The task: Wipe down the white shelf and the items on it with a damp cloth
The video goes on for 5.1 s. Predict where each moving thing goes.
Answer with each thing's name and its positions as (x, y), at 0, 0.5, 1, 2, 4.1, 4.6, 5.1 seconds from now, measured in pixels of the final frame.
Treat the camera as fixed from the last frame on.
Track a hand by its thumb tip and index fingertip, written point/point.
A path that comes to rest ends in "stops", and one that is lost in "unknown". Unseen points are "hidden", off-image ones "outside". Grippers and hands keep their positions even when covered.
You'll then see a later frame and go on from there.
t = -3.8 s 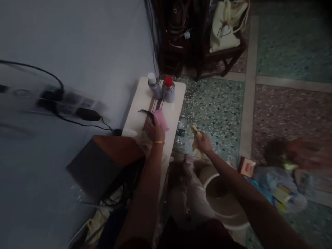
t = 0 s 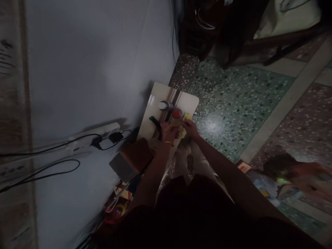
yellow cloth: (184, 126) (181, 129) (185, 121) (187, 118) (157, 89) (157, 89) (191, 99)
spray can with red cap: (176, 115) (176, 115) (176, 115) (176, 111) hidden hidden (159, 141)
left hand: (179, 127)/(178, 127) (182, 118)/(172, 110) (178, 119)/(165, 111) (177, 112)/(174, 108) unknown
right hand: (182, 123)/(182, 124) (181, 115)/(185, 114) (181, 129)/(181, 121) (188, 119)/(186, 110) (147, 98)/(147, 93) (149, 98)/(148, 93) (185, 102)/(187, 94)

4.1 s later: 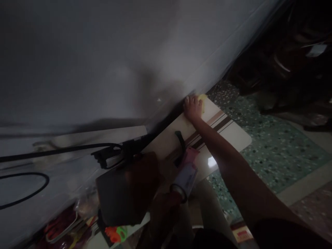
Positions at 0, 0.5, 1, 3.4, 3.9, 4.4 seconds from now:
yellow cloth: (201, 102) (201, 102) (238, 134) (237, 134) (210, 125) (254, 158)
spray can with red cap: hidden hidden (199, 183) (206, 109) stops
pink packet: (190, 157) (190, 157) (190, 157) (190, 157) (180, 152) (181, 156)
black comb: (182, 143) (182, 143) (182, 143) hidden (173, 144) (173, 144)
right hand: (183, 107)/(183, 102) (185, 109)/(186, 102) (229, 134)/(235, 126) (229, 135)/(244, 135) (207, 130)/(212, 120) (246, 157)/(244, 148)

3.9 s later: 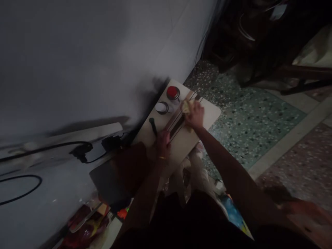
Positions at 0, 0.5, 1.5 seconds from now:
yellow cloth: (187, 109) (226, 131) (200, 134)
pink packet: (166, 140) (166, 143) (168, 131)
left hand: (168, 143)/(166, 133) (170, 146)/(164, 135) (184, 150)/(183, 142)
right hand: (186, 115)/(189, 105) (220, 132)/(218, 124) (197, 135)/(206, 131)

